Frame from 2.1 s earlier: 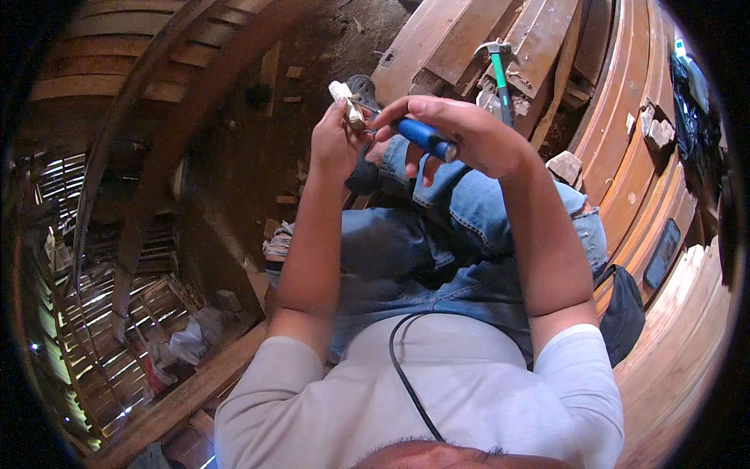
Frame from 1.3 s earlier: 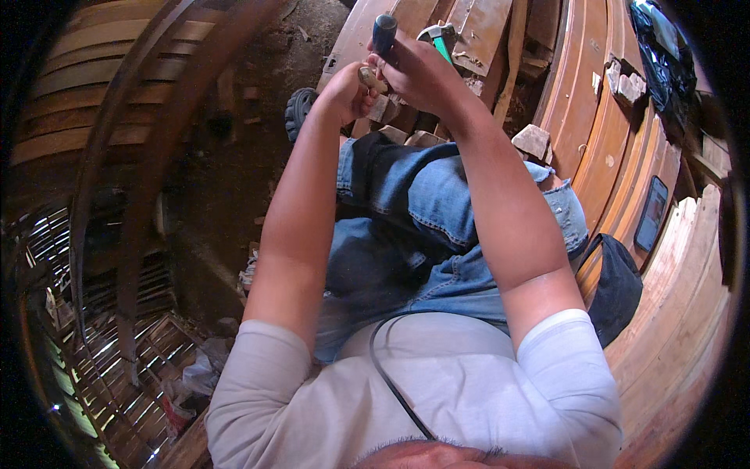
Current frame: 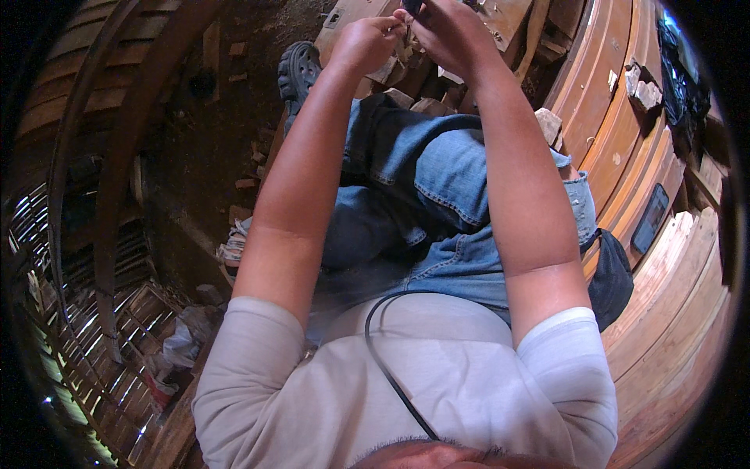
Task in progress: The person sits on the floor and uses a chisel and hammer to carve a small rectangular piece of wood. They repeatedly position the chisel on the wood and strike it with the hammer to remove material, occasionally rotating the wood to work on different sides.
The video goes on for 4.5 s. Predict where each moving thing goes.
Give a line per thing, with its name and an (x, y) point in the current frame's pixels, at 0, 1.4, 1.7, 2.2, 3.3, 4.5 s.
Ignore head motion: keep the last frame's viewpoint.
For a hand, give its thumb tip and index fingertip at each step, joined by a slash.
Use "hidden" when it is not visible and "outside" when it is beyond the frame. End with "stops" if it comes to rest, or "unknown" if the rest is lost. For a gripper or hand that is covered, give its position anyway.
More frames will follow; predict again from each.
blue-handled chisel: (410, 9) (401, 7) (407, 5) (427, 9) outside (381, 2)
green and black claw hammer: hidden (467, 36) outside outside hidden (472, 37)
left hand: (400, 33)/(397, 25) (405, 31)/(402, 31) (404, 33)/(404, 33) (416, 32)/(417, 34) (415, 27)/(416, 26) (403, 33)/(408, 30)
right hand: (410, 11)/(417, 1) (466, 79)/(470, 71) (491, 35)/(503, 40) (585, 53)/(588, 60) (558, 5)/(570, 10) (469, 61)/(492, 45)

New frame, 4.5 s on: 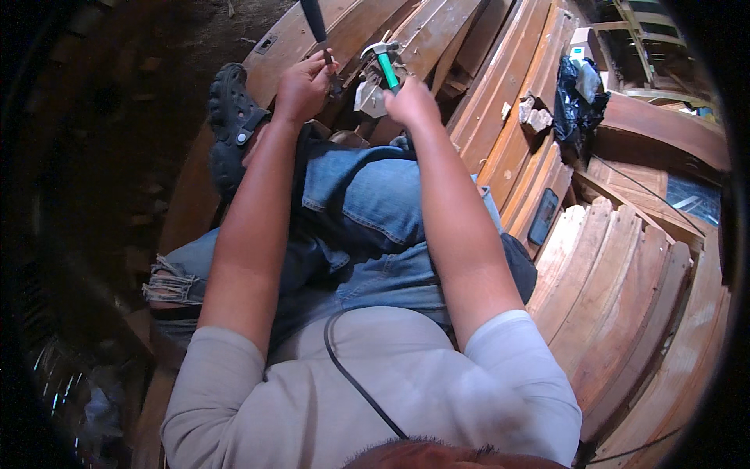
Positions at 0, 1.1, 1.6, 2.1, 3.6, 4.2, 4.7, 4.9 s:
small pale wood piece: (335, 84) (306, 65) (281, 111) (288, 137) (274, 126) (291, 124) (266, 123) (265, 120)
blue-handled chisel: (320, 35) (354, 59) (317, 116) (412, 45) (322, 107) (343, 76) (400, 51) (386, 63)
left hand: (333, 67)/(336, 65) (295, 82)/(292, 67) (288, 147)/(276, 114) (296, 164)/(297, 136) (295, 146)/(289, 123) (298, 150)/(294, 121) (245, 125)/(281, 116) (244, 125)/(279, 111)
right hand: (384, 98)/(406, 84) (332, 74)/(342, 67) (313, 122)/(305, 105) (377, 48)/(376, 46) (305, 122)/(312, 99) (325, 89)/(329, 83) (374, 51)/(379, 53) (359, 66)/(367, 61)

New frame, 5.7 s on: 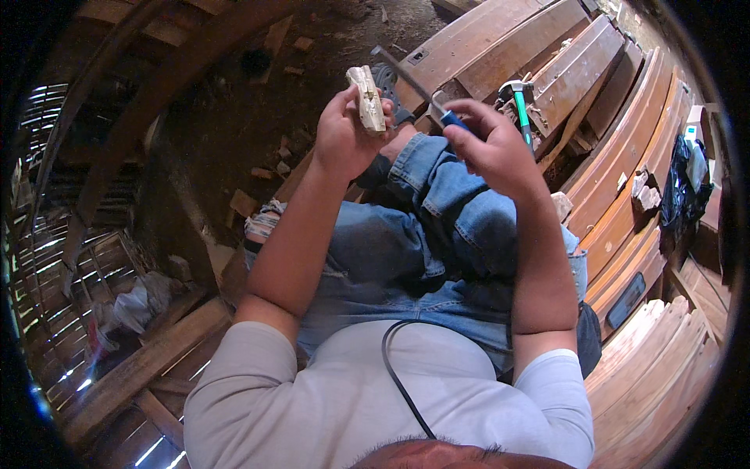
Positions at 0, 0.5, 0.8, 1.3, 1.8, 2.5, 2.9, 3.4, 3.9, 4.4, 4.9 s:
small pale wood piece: (367, 98) (325, 85) (323, 86) (324, 82) (318, 85) (324, 82) (323, 81) (326, 79) (338, 92) (309, 87) (328, 83)
blue-handled chisel: (438, 109) (384, 154) (380, 153) (376, 149) (377, 148) (378, 153) (378, 154) (381, 154) (479, 107) (618, 133) (601, 138)
left hand: (345, 84)/(378, 89) (303, 74)/(337, 71) (303, 73)/(334, 72) (300, 73)/(335, 71) (293, 72)/(326, 70) (297, 72)/(337, 75) (296, 73)/(342, 77) (299, 72)/(349, 84) (309, 79)/(351, 82) (284, 73)/(318, 74) (304, 70)/(337, 72)
right hand: (450, 132)/(444, 113) (403, 186)/(388, 142) (399, 182)/(381, 144) (395, 182)/(379, 143) (398, 185)/(382, 148) (392, 183)/(379, 142) (391, 180)/(378, 142) (392, 178)/(378, 141) (494, 109)/(483, 75) (609, 123)/(602, 119) (572, 168)/(562, 176)

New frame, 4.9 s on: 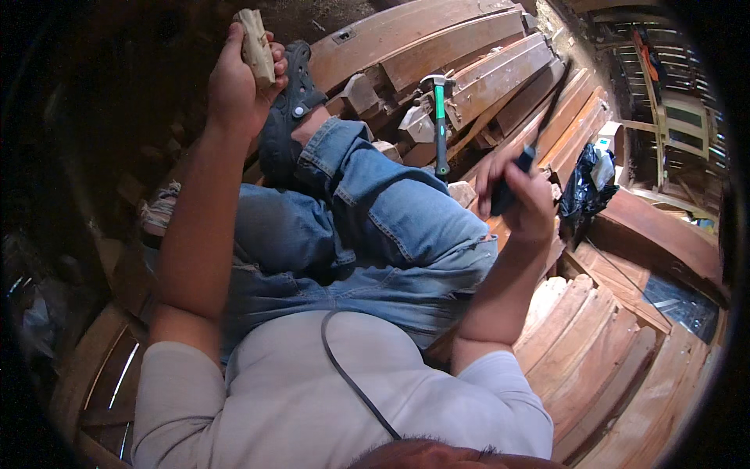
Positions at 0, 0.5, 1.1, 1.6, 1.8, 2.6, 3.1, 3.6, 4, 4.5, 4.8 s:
small pale wood piece: (257, 48) (280, 47) (316, 58) (338, 78) (339, 86) (341, 90) (332, 89) (330, 89) (327, 79) stops
blue-handled chisel: (533, 143) (439, 213) (465, 211) (478, 112) (433, 126) (401, 117) (399, 124) (401, 123) (398, 128) (389, 132) (382, 132)
left hand: (235, 29)/(270, 37) (258, 29)/(294, 39) (315, 45)/(321, 35) (318, 62)/(342, 70) (321, 70)/(343, 79) (335, 84)/(346, 84) (323, 75)/(337, 86) (321, 75)/(335, 86) (326, 79)/(316, 64) (331, 81)/(310, 53) (333, 84)/(310, 54)
right hand: (502, 165)/(488, 170) (420, 239)/(408, 234) (425, 219)/(429, 220) (462, 122)/(455, 112) (423, 127)/(417, 120) (402, 137)/(402, 119) (404, 149)/(404, 129) (406, 147)/(407, 125) (406, 151)/(403, 131) (400, 154)/(395, 131) (391, 152)/(385, 128)

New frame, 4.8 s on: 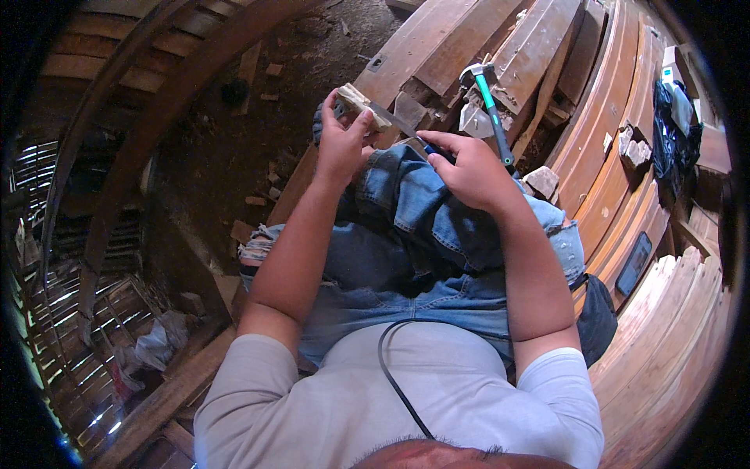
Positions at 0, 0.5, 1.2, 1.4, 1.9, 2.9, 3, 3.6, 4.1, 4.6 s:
small pale wood piece: (362, 107) (341, 110) (353, 103) (351, 105) (356, 106) (345, 102) (345, 102) (350, 97) (346, 105) (390, 120)
blue-handled chisel: (422, 142) (402, 136) (422, 136) (427, 138) (422, 138) (413, 140) (413, 141) (418, 148) (416, 149) (431, 151)
left hand: (369, 112)/(344, 92) (343, 110)/(320, 93) (357, 113)/(328, 92) (355, 114)/(330, 93) (362, 114)/(333, 92) (357, 112)/(324, 96) (358, 111)/(324, 95) (365, 112)/(330, 88) (362, 119)/(330, 85) (393, 131)/(364, 92)
right hand: (433, 158)/(426, 137) (411, 159)/(400, 138) (430, 153)/(425, 134) (440, 155)/(434, 134) (441, 160)/(430, 138) (423, 159)/(418, 138) (422, 160)/(418, 139) (425, 161)/(416, 137) (425, 164)/(415, 141) (438, 143)/(423, 127)

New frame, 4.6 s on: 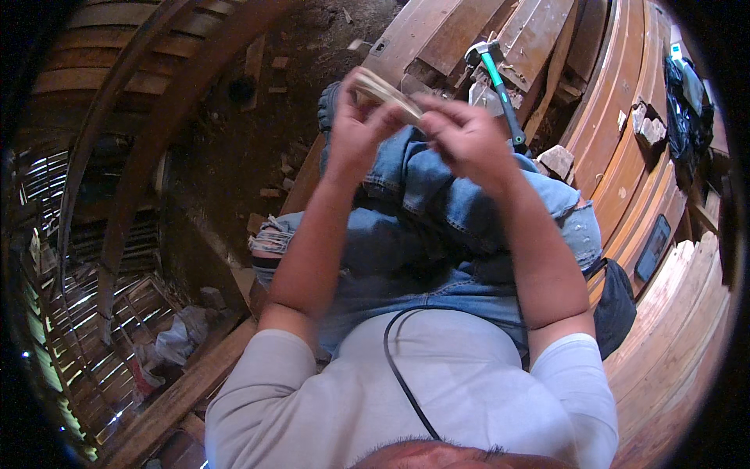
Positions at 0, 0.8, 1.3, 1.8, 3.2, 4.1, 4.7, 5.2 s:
small pale wood piece: (387, 96) (342, 83) (318, 96) (311, 97) (306, 94) (307, 97) (310, 93) (295, 97)
blue-handled chisel: (429, 123) (420, 114) (391, 134) (381, 141) (377, 152) (392, 148) (381, 153) (384, 149)
left hand: (390, 107)/(358, 71) (347, 89)/(314, 62) (293, 88)/(323, 76) (288, 95)/(315, 84) (286, 95)/(322, 88) (280, 98)/(321, 88) (290, 92)/(325, 94) (275, 98)/(313, 93)
right hand: (434, 114)/(419, 100) (438, 134)/(426, 110) (409, 153)/(395, 126) (395, 163)/(382, 132) (386, 160)/(369, 173) (399, 158)/(392, 143) (388, 159)/(375, 167) (386, 161)/(385, 153)

